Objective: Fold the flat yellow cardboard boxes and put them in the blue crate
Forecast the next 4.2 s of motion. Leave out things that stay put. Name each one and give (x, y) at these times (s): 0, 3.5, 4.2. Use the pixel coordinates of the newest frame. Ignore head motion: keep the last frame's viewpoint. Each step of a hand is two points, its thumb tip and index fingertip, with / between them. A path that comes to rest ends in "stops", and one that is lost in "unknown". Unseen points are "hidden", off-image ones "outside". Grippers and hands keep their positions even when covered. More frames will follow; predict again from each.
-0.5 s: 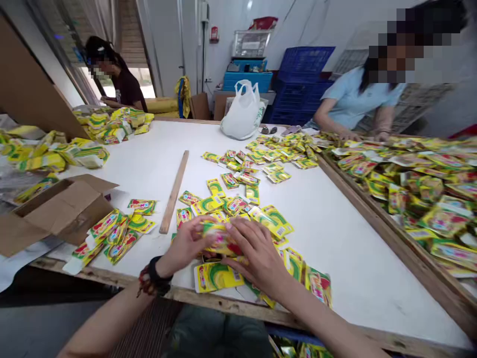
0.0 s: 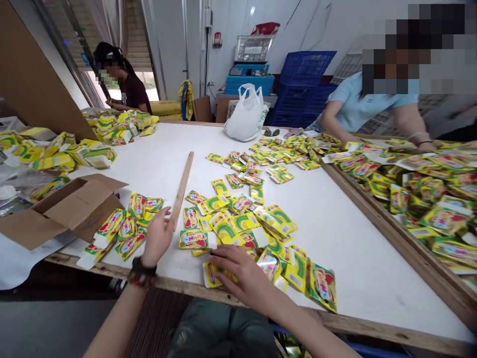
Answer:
wooden stick: (181, 191) hidden (205, 166)

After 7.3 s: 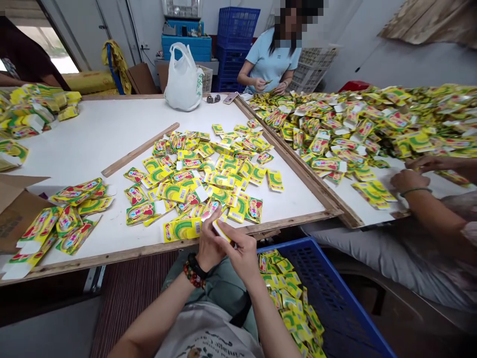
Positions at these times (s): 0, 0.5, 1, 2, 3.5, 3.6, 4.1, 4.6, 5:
small yellow box: (182, 230) (182, 230) (182, 230) (153, 229) (216, 235) (214, 236) (213, 240) hidden hidden
small yellow box: hidden hidden hidden hidden (181, 224) (181, 224) (181, 224) (183, 219) (219, 237)
left hand: (230, 233)/(219, 216) (227, 230)/(219, 215) (225, 230)/(226, 216) (151, 224)/(155, 220) (227, 239)/(218, 224) (227, 238)/(218, 225) (220, 241)/(211, 215) (185, 223)/(171, 206) (228, 239)/(216, 224)
right hand: (218, 235)/(215, 220) (218, 230)/(212, 215) (214, 225)/(210, 213) (148, 254)/(153, 221) (216, 234)/(212, 222) (217, 231)/(213, 220) (228, 247)/(221, 227) (216, 246)/(209, 230) (223, 229)/(213, 219)

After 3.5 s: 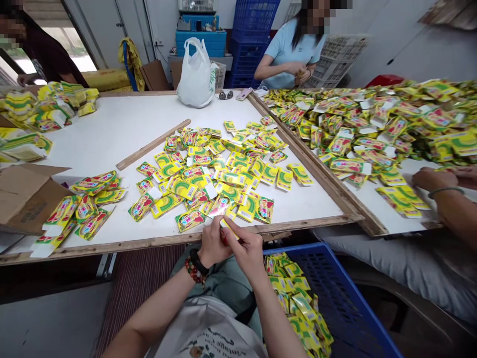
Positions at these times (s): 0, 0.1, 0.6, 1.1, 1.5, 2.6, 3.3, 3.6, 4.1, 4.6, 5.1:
small yellow box: (190, 219) (190, 219) (190, 219) (192, 214) (228, 234) (222, 226) hidden hidden hidden hidden hidden
small yellow box: hidden hidden hidden hidden hidden hidden (217, 208) (218, 217) (232, 226) stops
left hand: (236, 237)/(227, 221) (236, 236)/(226, 221) (229, 237)/(220, 212) (194, 217)/(181, 201) (236, 236)/(225, 221) (236, 238)/(226, 213) (227, 219)/(221, 196) (229, 213)/(210, 202) (238, 228)/(229, 223) (241, 232)/(235, 213) (237, 230)/(233, 216)
right hand: (225, 231)/(221, 218) (226, 228)/(222, 217) (237, 244)/(230, 224) (224, 242)/(218, 227) (232, 226)/(222, 216) (222, 230)/(218, 216) (228, 218)/(220, 204) (228, 234)/(224, 222) (235, 225)/(232, 212) (228, 229)/(227, 215) (227, 230)/(229, 207)

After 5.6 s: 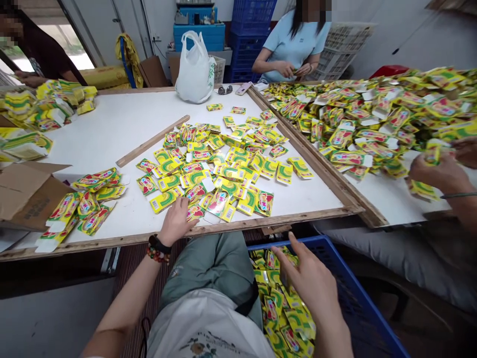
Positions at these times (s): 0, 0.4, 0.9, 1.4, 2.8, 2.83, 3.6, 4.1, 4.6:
small yellow box: (194, 213) (188, 212) (225, 218) (220, 216) hidden hidden hidden hidden hidden
small yellow box: hidden hidden hidden hidden (231, 222) (232, 221) (227, 225) (230, 232) hidden
small yellow box: hidden hidden hidden hidden (195, 196) (195, 196) (195, 196) (195, 196) (205, 203)
left hand: (199, 218)/(192, 201) (192, 221)/(187, 202) (233, 228)/(220, 209) (232, 230)/(225, 208) (238, 230)/(229, 210) (238, 230)/(229, 211) (235, 234)/(226, 214) (234, 229)/(225, 204) unknown
right hand: (271, 246)/(279, 231) (207, 221)/(199, 222) (219, 220)/(217, 209) (219, 224)/(215, 210) (226, 221)/(223, 210) (228, 219)/(224, 208) (226, 219)/(220, 208) (240, 232)/(239, 213) (263, 240)/(267, 227)

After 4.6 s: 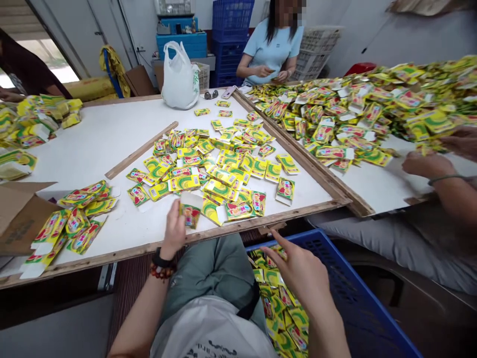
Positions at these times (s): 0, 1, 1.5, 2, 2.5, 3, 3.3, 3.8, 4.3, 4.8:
small yellow box: (196, 208) (221, 223) (260, 250) hidden hidden hidden hidden hidden hidden hidden
small yellow box: hidden hidden hidden (182, 184) (214, 217) (221, 225) (218, 223) (214, 221) hidden hidden
small yellow box: hidden hidden hidden hidden (183, 187) (183, 187) (183, 187) (183, 187) (181, 188) (204, 222)
right hand: (256, 240)/(259, 227) (220, 215)/(214, 207) (249, 236)/(248, 225) (200, 203)/(196, 184) (220, 237)/(213, 223) (220, 220)/(213, 213) (219, 225)/(216, 212) (209, 226)/(204, 210) (256, 243)/(256, 227) (208, 222)/(204, 210)

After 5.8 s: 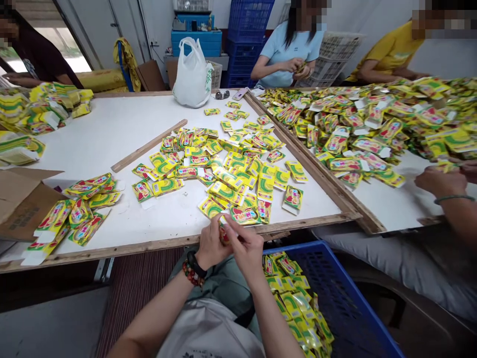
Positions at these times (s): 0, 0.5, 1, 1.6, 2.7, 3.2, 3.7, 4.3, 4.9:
small yellow box: (212, 208) (212, 208) (208, 201) (229, 231) hidden hidden hidden hidden hidden
small yellow box: (244, 215) (244, 215) (244, 215) (244, 215) (244, 215) (246, 216) (229, 223) (224, 228) (219, 227)
left hand: (234, 237)/(222, 215) (231, 238)/(225, 212) (209, 205)/(208, 207) (233, 235)/(219, 218) (228, 233)/(227, 232) (226, 214)/(223, 203) (236, 226)/(224, 210) (234, 235)/(222, 214) (230, 230)/(226, 221)
right hand: (225, 230)/(223, 217) (235, 241)/(230, 225) (206, 222)/(213, 196) (228, 225)/(221, 215) (258, 235)/(255, 218) (247, 214)/(241, 208) (244, 221)/(233, 212) (223, 226)/(218, 214) (217, 231)/(212, 215)

